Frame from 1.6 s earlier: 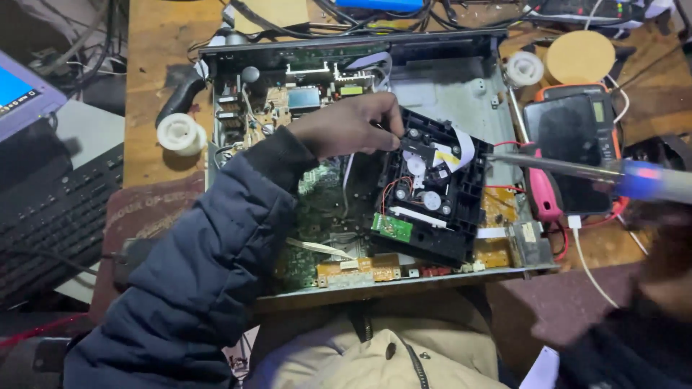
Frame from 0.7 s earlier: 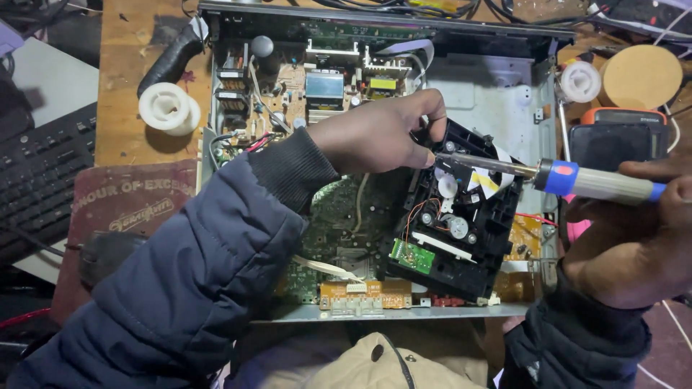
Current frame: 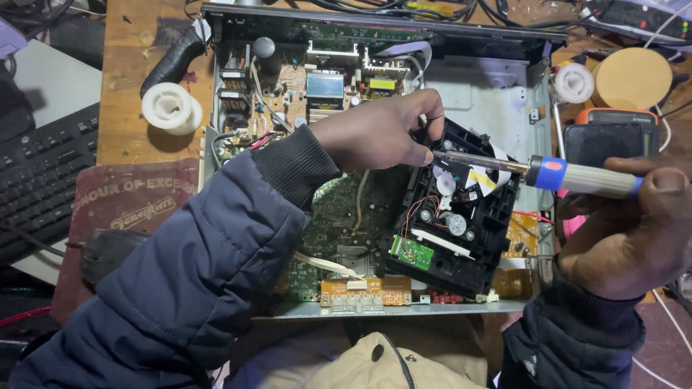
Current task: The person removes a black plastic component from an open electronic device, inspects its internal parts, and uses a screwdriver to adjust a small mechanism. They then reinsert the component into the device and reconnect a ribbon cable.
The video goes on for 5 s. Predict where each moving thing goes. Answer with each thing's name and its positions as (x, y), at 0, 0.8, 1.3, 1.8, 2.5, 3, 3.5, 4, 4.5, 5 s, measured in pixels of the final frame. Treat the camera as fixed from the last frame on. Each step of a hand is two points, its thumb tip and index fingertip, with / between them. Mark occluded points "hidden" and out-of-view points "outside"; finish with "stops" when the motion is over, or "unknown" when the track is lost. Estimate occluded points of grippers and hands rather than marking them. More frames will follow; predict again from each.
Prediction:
soldering iron with blue and grey handle: (549, 173) (587, 170) (654, 187) outside outside outside outside stops
black plastic disc drive mechanism: (453, 207) (457, 208) (466, 209) (474, 217) (474, 215) (467, 214) (495, 172) (623, 94) (489, 134) (494, 132)
left hand: (426, 159)/(431, 139) (429, 158)/(431, 139) (442, 146)/(436, 141) (465, 146)/(447, 147) (464, 149)/(447, 145) (430, 173)/(464, 133) (452, 143)/(492, 78) (487, 112)/(470, 128) (452, 176)/(420, 186) (459, 169)/(414, 175)
right hand: (662, 179)/(615, 173) outside/(647, 173) outside outside outside (688, 256)/(631, 255) (550, 184)/(588, 131) (678, 130)/(679, 136) (537, 157)/(539, 111) (541, 163)/(535, 117)

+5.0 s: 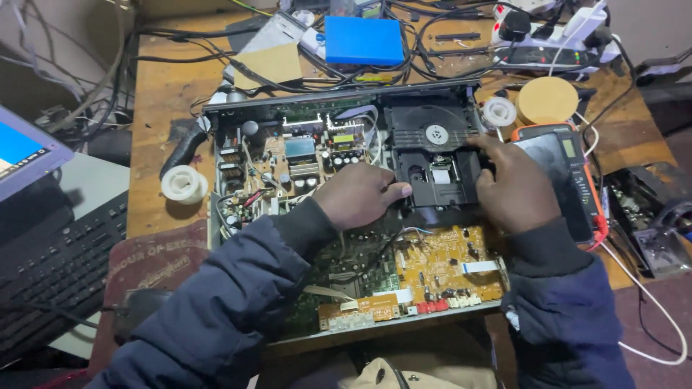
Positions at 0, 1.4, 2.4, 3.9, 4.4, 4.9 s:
left hand: (410, 190)/(380, 202) (383, 194)/(390, 184) (363, 164)/(373, 163) (396, 200)/(405, 176) stops
right hand: (483, 175)/(469, 141) (450, 202)/(445, 175) (447, 201)/(436, 172) (468, 196)/(469, 159) (465, 211)/(468, 213) (488, 234)/(473, 215)

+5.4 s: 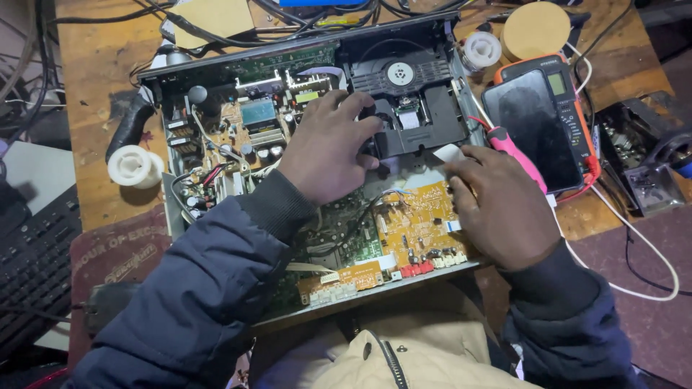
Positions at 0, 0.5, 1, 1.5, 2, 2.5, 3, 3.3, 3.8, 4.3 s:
white ribbon cable: (449, 155) (428, 173) (423, 173) (449, 146) (466, 135) (462, 152) hidden hidden hidden hidden
left hand: (366, 162)/(381, 130) (366, 167)/(383, 129) (371, 162)/(379, 130) (382, 160)/(382, 126) (383, 158)/(382, 126) (385, 142)/(387, 128) (385, 148)/(387, 136) (389, 160)/(392, 147) (386, 161)/(390, 143) (379, 159)/(384, 139)
right hand: (453, 183)/(443, 164) (440, 166)/(429, 142) (433, 164)/(424, 153) (450, 160)/(470, 178) (477, 126)/(475, 140) (442, 155)/(448, 131) (441, 162)/(428, 132) stops

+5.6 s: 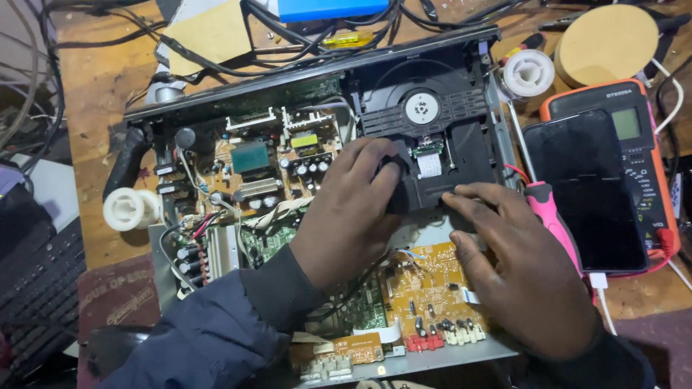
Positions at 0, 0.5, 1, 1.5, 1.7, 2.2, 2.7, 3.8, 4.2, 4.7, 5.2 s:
left hand: (404, 211)/(397, 180) (387, 207)/(391, 177) (374, 218)/(376, 157) (361, 222)/(371, 178) (366, 219)/(371, 185) (386, 215)/(381, 171) (385, 214)/(378, 187) (395, 219)/(379, 151) (401, 209)/(382, 146) (406, 207)/(382, 144) (394, 220)/(381, 166)
right hand: (455, 237)/(442, 198) (454, 236)/(442, 197) (455, 238)/(444, 198) (467, 227)/(453, 206) (463, 228)/(451, 206) (466, 227)/(455, 201) (459, 233)/(448, 194) (460, 232)/(447, 195) (479, 219)/(468, 182) (482, 215)/(472, 180) (482, 207)/(491, 162)

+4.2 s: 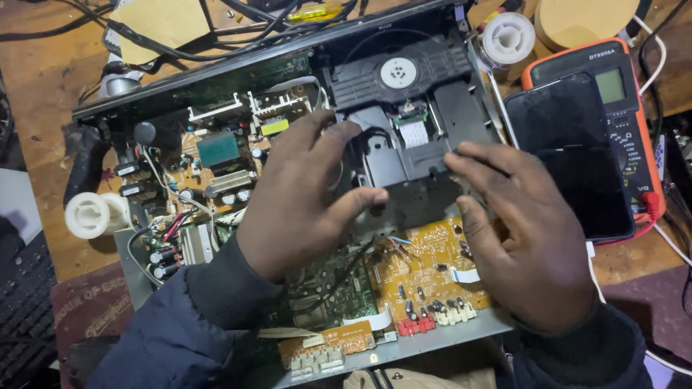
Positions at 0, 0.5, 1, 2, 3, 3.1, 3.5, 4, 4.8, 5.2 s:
black plastic disc drive mechanism: (408, 108) (409, 106) (402, 115) (396, 117) (397, 115) (396, 115) (397, 120) (399, 132) (404, 132) (399, 118)
left hand: (382, 193)/(358, 127) (386, 191)/(357, 124) (376, 204)/(359, 149) (356, 208)/(365, 167) (362, 208)/(359, 172) (363, 206)/(360, 169) (364, 211)/(359, 179) (373, 225)/(361, 192) (383, 222)/(365, 185) (364, 207)/(358, 177)
right hand: (462, 198)/(449, 159) (465, 194)/(453, 157) (465, 184)/(472, 136) (467, 98)/(466, 64) (468, 94)/(460, 68) (468, 93)/(460, 69) (474, 97)/(461, 79) (465, 114)/(461, 95) (478, 108)/(471, 87) (472, 96)/(461, 72)

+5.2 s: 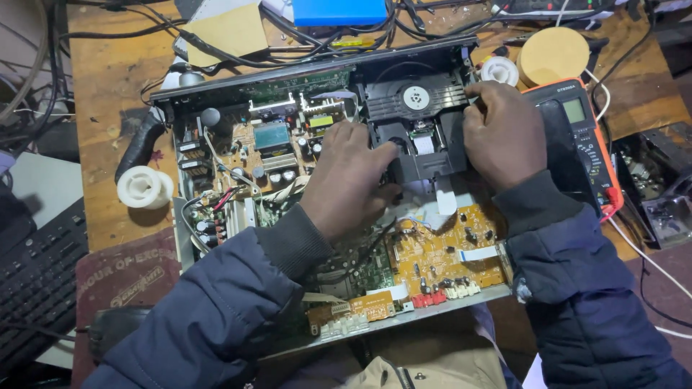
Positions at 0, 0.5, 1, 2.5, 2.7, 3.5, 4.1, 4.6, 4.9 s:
left hand: (390, 191)/(388, 165) (392, 192)/(387, 165) (391, 190)/(390, 166) (397, 185)/(395, 162) (399, 188)/(395, 160) (389, 188)/(392, 164) (394, 190)/(394, 141) stops
right hand: (475, 111)/(466, 93) (474, 108)/(467, 91) (472, 106)/(470, 89) (473, 105)/(474, 88) (472, 106)/(473, 89) (473, 107)/(471, 93) (468, 106)/(473, 85) (472, 118)/(475, 84) (461, 188)/(460, 155)

